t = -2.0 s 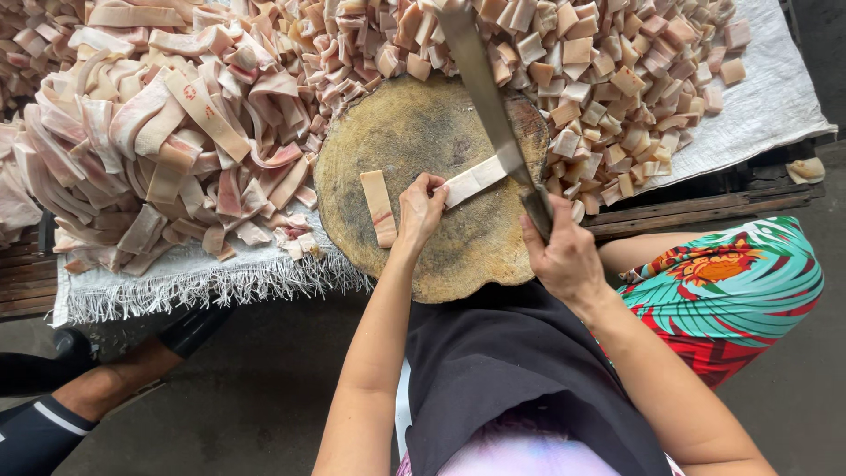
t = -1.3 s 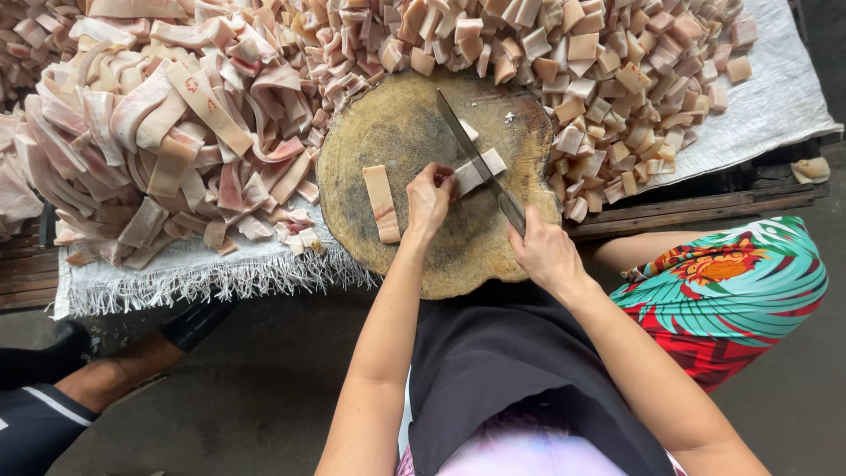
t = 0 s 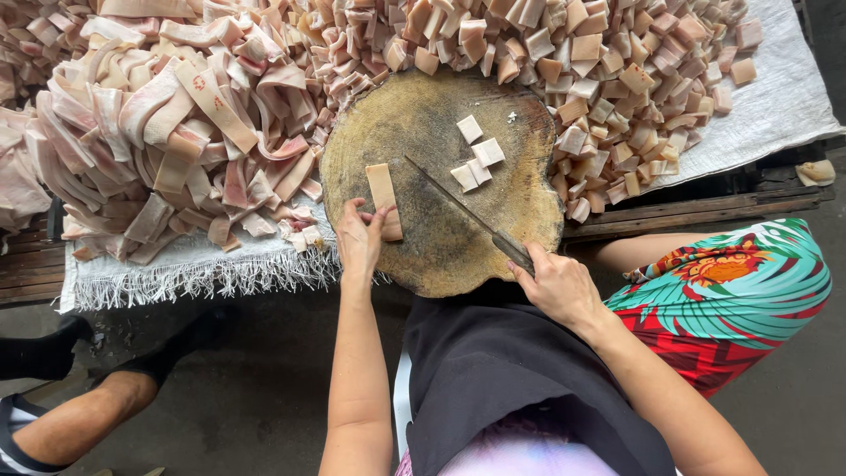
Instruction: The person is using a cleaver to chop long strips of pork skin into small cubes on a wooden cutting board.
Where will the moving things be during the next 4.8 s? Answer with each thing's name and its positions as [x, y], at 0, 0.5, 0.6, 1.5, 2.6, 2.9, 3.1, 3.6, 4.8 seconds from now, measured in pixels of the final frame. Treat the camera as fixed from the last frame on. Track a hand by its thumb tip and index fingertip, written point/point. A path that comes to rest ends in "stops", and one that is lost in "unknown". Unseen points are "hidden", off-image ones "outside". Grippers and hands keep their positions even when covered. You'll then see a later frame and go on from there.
steel cleaver: [465, 212] [529, 153] [529, 153] [528, 151] [495, 106] [484, 155] [489, 118] [484, 161] [436, 147]
short pork skin strip with red mark: [383, 200] [399, 180] [413, 150] [479, 171] [470, 176] [470, 176] [475, 177] [467, 189] hidden
left hand: [381, 211]/[361, 200] [408, 193]/[406, 183] [421, 182]/[426, 159] [468, 193]/[460, 189] [444, 184]/[446, 182] [445, 185]/[446, 180] [453, 183]/[456, 181] [454, 186]/[453, 181] [293, 179]/[275, 130]
right hand: [511, 263]/[526, 249] [549, 228]/[566, 224] [549, 228]/[566, 224] [548, 228]/[568, 222] [522, 203]/[541, 190] [518, 222]/[535, 216] [523, 212]/[538, 202] [518, 225]/[533, 227] [472, 209]/[492, 200]

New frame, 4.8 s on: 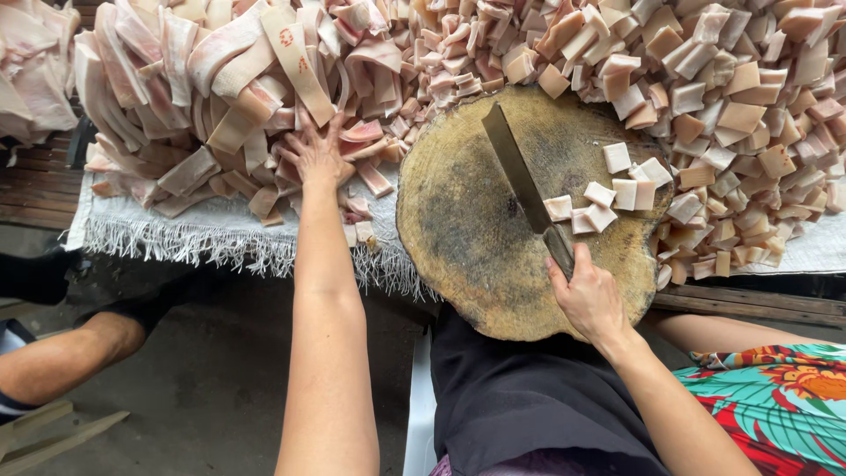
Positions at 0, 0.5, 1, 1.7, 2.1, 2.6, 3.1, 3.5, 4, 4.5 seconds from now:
steel cleaver: [524, 185] [526, 181] [539, 184] [543, 191] [548, 193] [548, 180] [555, 172] [570, 225] [616, 223] [647, 230]
handful of pork skin strips: [337, 143] [332, 129] [417, 116] [478, 186] [478, 186] [478, 186] [478, 186] [478, 186] hidden hidden
handful of pork skin strips: hidden hidden hidden [337, 43] [333, 51] [356, 89] [367, 56] [441, 185] [440, 192] [431, 191]
batch of pork skin cubes: [612, 189] [612, 189] [612, 189] [612, 189] [612, 189] [612, 189] [612, 189] [612, 189] [612, 189] [625, 169]
left hand: [346, 169]/[340, 114] [321, 125]/[326, 111] [430, 132]/[416, 105] [352, 73]/[282, 12] [326, 53]/[316, 19] [358, 93]/[352, 77] [367, 20]/[367, 4] [458, 225]/[446, 156] [502, 214]/[496, 173] [490, 206]/[482, 188]
right hand: [549, 262]/[570, 256] [550, 260]/[572, 255] [565, 266]/[579, 265] [564, 272]/[586, 264] [567, 270]/[588, 266] [566, 261]/[589, 257] [572, 247]/[590, 245] [587, 304]/[608, 301] [633, 321]/[651, 309] [664, 285]/[689, 281]

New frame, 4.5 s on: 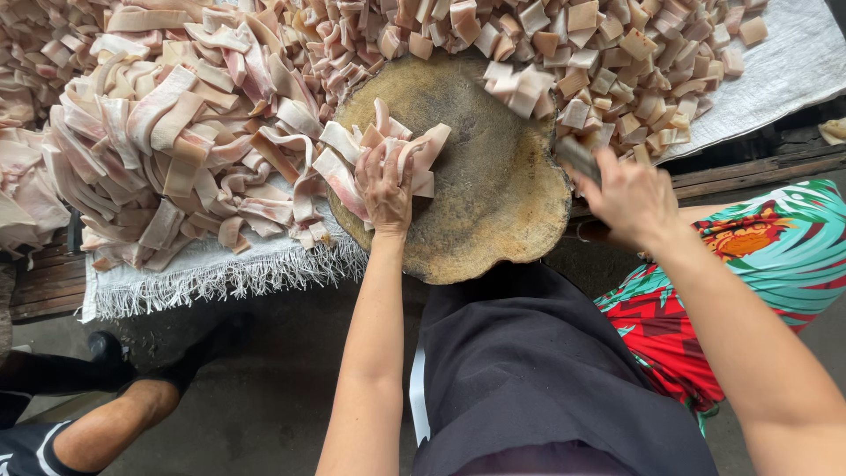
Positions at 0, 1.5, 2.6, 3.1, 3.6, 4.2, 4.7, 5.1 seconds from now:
steel cleaver: [549, 132] [512, 129] [526, 117] [530, 157] [523, 98] [521, 145] [535, 130] [530, 128]
small pork skin scrap: hidden [497, 130] [492, 131] [506, 130] [504, 126] [517, 118] hidden hidden
wide pale pork skin strip: hidden [399, 177] [399, 177] [399, 177] [399, 177] [389, 179] [441, 118] [479, 136]
left hand: [411, 160]/[399, 146] [472, 140]/[468, 137] [485, 135]/[472, 125] [497, 158]/[489, 127] [485, 141]/[496, 105] [436, 165]/[418, 150] [444, 126]/[435, 99] [451, 147]/[443, 140]
right hand: [579, 176]/[602, 165] [541, 199]/[564, 186] [559, 201]/[574, 193] [569, 219]/[588, 205] [550, 171]/[565, 157] [555, 208]/[570, 198] [556, 205]/[579, 195] [553, 203]/[575, 190]

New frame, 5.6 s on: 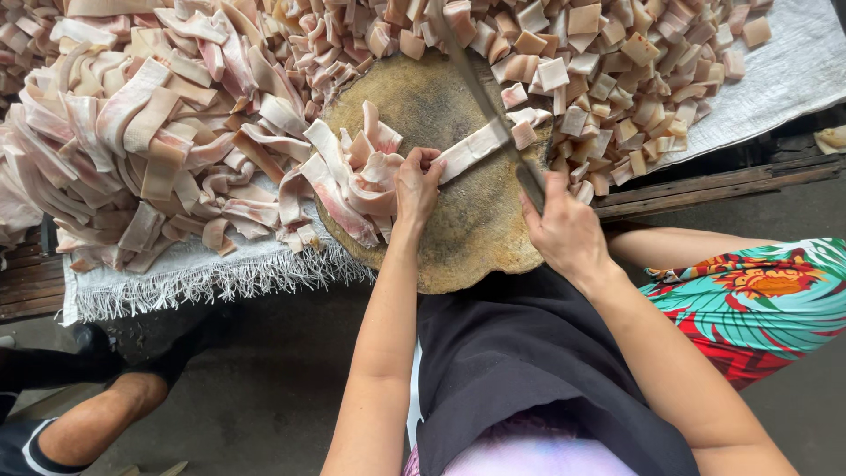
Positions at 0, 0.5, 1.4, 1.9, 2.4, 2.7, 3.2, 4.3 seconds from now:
steel cleaver: [486, 106] [505, 84] [471, 152] [511, 185] [512, 138] [521, 126] [523, 124] [474, 96]
pink twisted pork skin strip: hidden hidden hidden hidden [355, 173] [362, 163] [461, 189] [440, 178]
batch of pork skin cubes: hidden hidden [503, 125] [503, 125] [524, 117] [525, 108] stops
left hand: [441, 161]/[435, 156] [444, 155]/[439, 153] [448, 150]/[448, 145] [355, 158]/[352, 141] [362, 188]/[361, 181] [364, 168]/[377, 147] [482, 120]/[472, 119] [426, 203]/[413, 197]
right hand: [522, 197]/[543, 177] [534, 184]/[555, 161] [507, 214]/[529, 201] [562, 256]/[575, 231] [551, 210]/[570, 200] [549, 206]/[570, 195] [549, 204]/[570, 194] [516, 208]/[533, 191]

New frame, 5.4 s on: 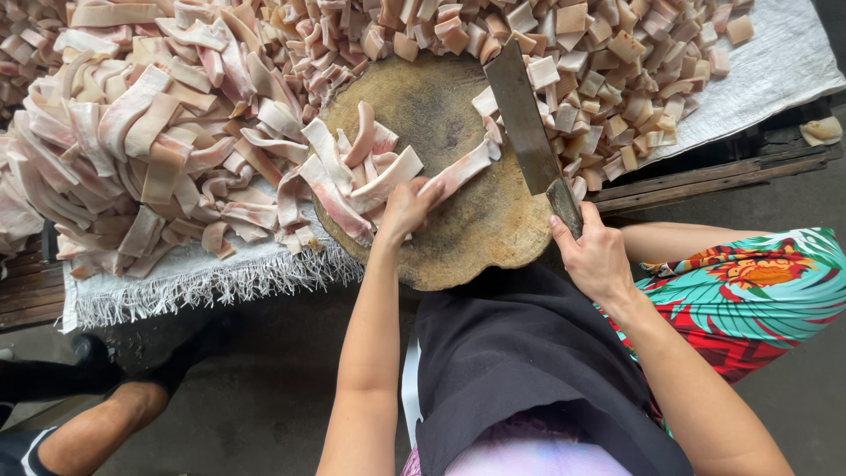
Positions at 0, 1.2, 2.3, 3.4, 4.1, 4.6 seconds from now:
steel cleaver: [527, 130] [511, 107] [469, 99] [492, 134] [496, 129] [470, 156]
left hand: [443, 183]/[440, 193] [443, 182]/[433, 168] [420, 190]/[416, 180] [434, 183]/[430, 172] [446, 175]/[445, 171] [449, 170]/[445, 169]
right hand: [552, 218]/[566, 212] [548, 203]/[564, 188] [519, 205]/[538, 186] [531, 214]/[546, 201] [531, 211]/[548, 198] [508, 221]/[531, 216]

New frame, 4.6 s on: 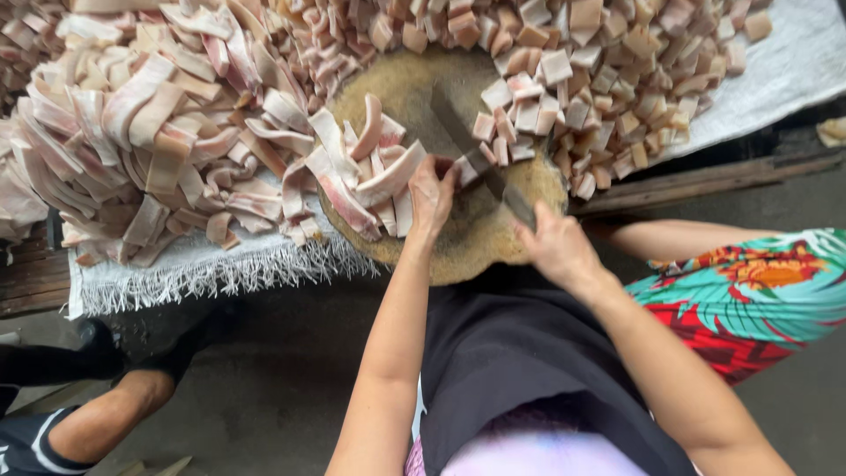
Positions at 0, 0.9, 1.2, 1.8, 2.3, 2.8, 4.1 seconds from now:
steel cleaver: [476, 155] [607, 112] [590, 92] [546, 109] [555, 129] [528, 161] [518, 132]
long white pork skin strip: [393, 175] [393, 175] [393, 175] [393, 175] [393, 175] [405, 179] [465, 172]
batch of pork skin cubes: [513, 119] [557, 26] outside hidden hidden hidden hidden
left hand: [454, 167]/[450, 166] [514, 59]/[540, 1] [505, 4]/outside [458, 23]/outside [385, 85]/[386, 67] [406, 204]/[393, 182] [418, 194]/[412, 192]
right hand: [512, 221]/[535, 217] [602, 198]/[613, 197] [593, 182]/[603, 182] [568, 189]/[583, 174] [581, 228]/[597, 211] [558, 237]/[577, 221] [552, 220]/[570, 200]

